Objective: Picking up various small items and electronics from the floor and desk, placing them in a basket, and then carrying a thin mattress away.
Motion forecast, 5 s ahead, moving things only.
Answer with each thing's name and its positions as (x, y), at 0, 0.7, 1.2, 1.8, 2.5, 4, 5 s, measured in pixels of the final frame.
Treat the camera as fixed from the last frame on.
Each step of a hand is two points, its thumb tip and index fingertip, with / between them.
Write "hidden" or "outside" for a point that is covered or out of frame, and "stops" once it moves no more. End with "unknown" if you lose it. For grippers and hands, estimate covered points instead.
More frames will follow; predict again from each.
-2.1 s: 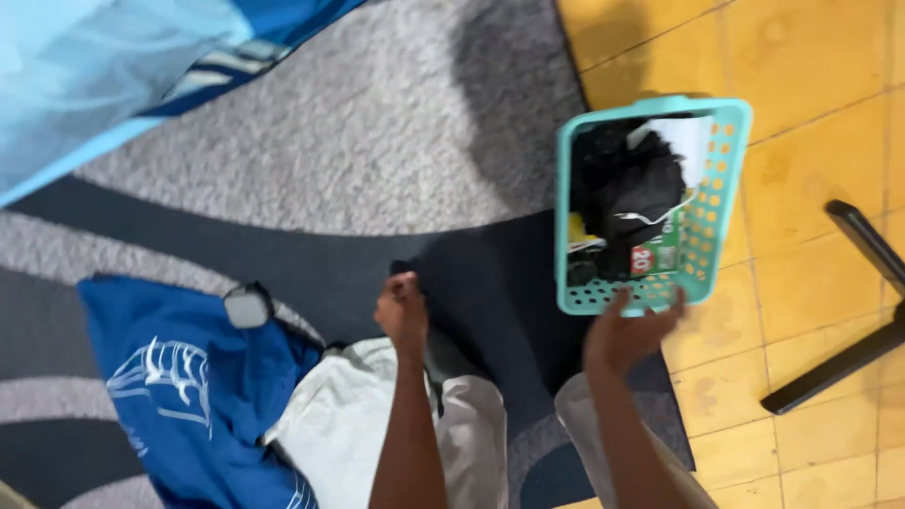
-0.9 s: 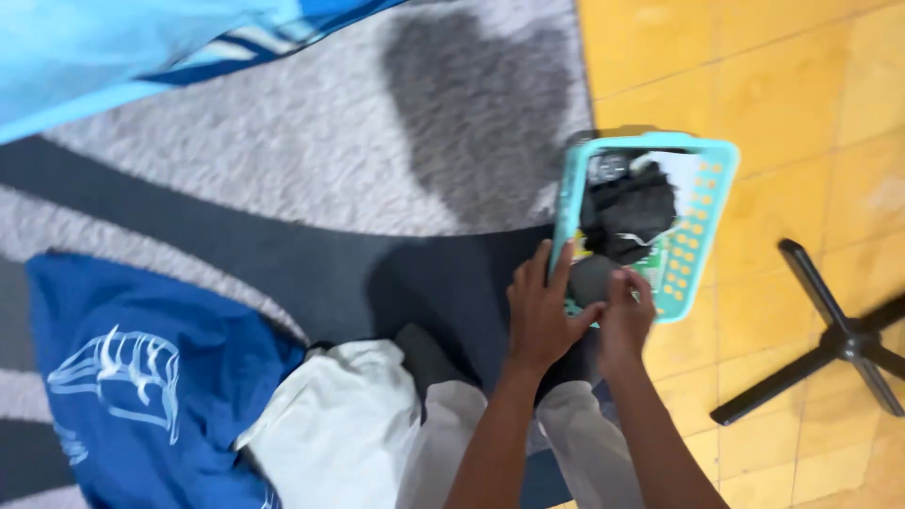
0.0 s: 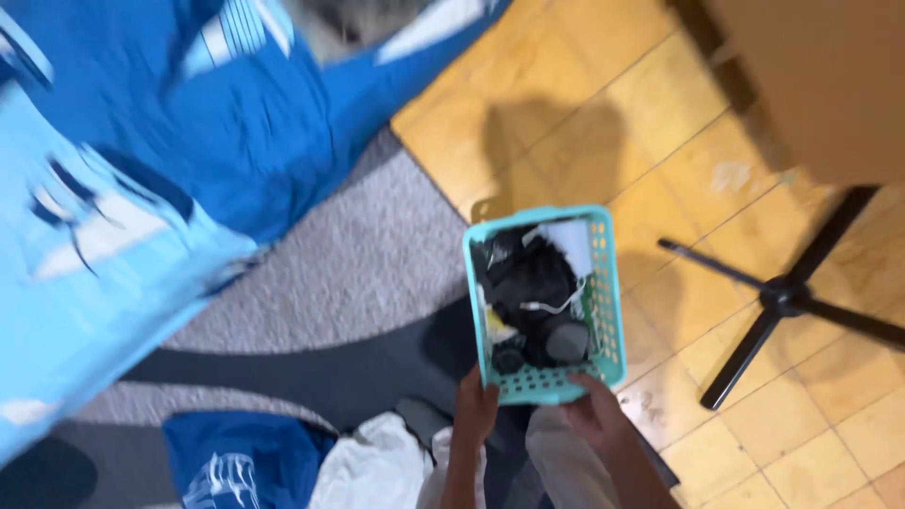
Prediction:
teal plastic basket: (544, 304) (605, 51) outside outside hidden hidden hidden
left hand: (492, 388)/(493, 356) (489, 115)/(474, 93) (485, 126)/(476, 119) (489, 106)/(481, 99) (245, 366)/(253, 343) outside outside
right hand: (577, 380)/(571, 378) (615, 169)/(608, 173) outside outside (394, 110)/(399, 118) (208, 506)/(215, 484) (213, 325)/(228, 282)

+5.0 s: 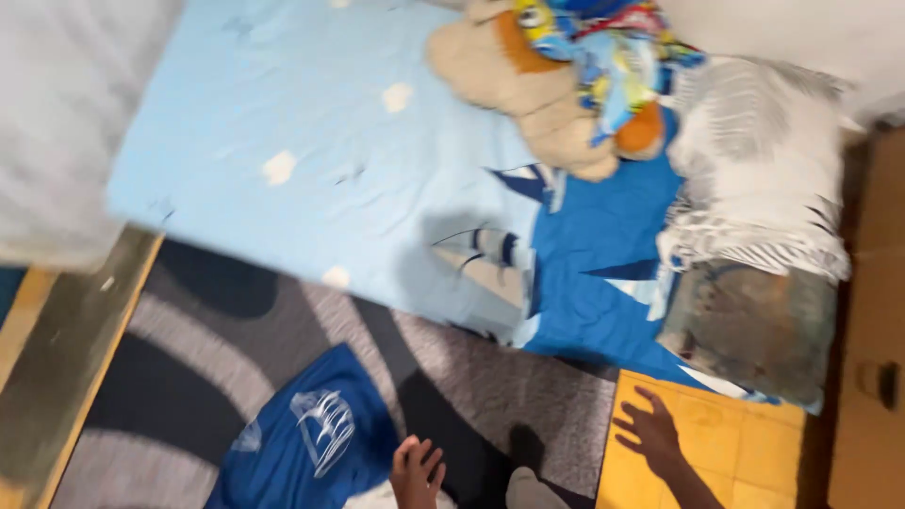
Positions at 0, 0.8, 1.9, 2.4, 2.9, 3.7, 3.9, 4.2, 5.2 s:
plush toy with colorful cloth: (559, 82) (559, 82) (530, 168) (511, 271) outside (280, 390) stops
white leaf-print pillow: (756, 212) (756, 212) (705, 222) (602, 275) (464, 346) (334, 478) stops
thin blue sailboat-print mattress: (424, 184) (424, 184) (424, 184) (424, 184) (424, 184) (424, 184) (424, 184) (424, 184) (437, 207)
left hand: (413, 441)/(412, 439) (604, 177)/(575, 125) (535, 241)/(533, 222) unknown
right hand: (619, 409)/(626, 392) (668, 245)/(716, 225) (682, 274)/(691, 252) unknown

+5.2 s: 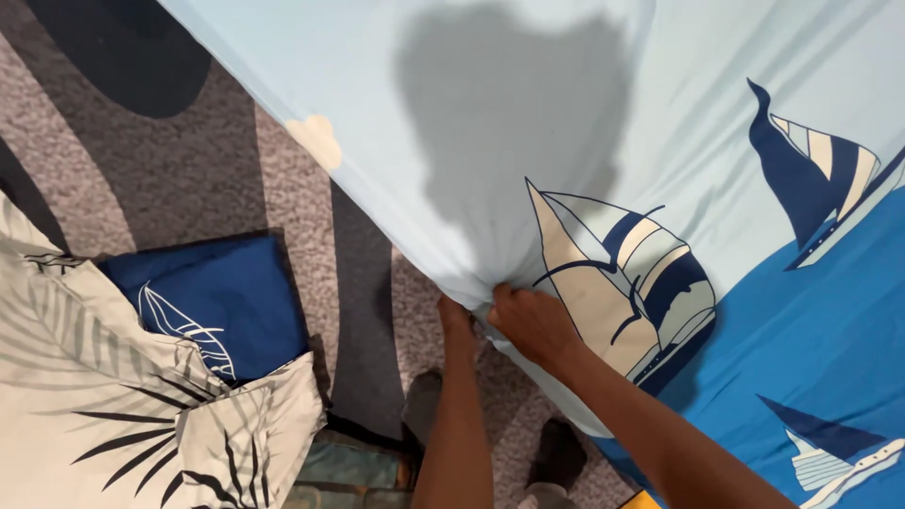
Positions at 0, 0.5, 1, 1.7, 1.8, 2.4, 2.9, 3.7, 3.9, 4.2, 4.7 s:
thin blue sailboat-print mattress: (651, 184) (678, 156) outside hidden hidden hidden hidden hidden hidden hidden hidden
left hand: (507, 268)/(511, 274) (534, 341)/(532, 345) (808, 324)/(745, 325) unknown

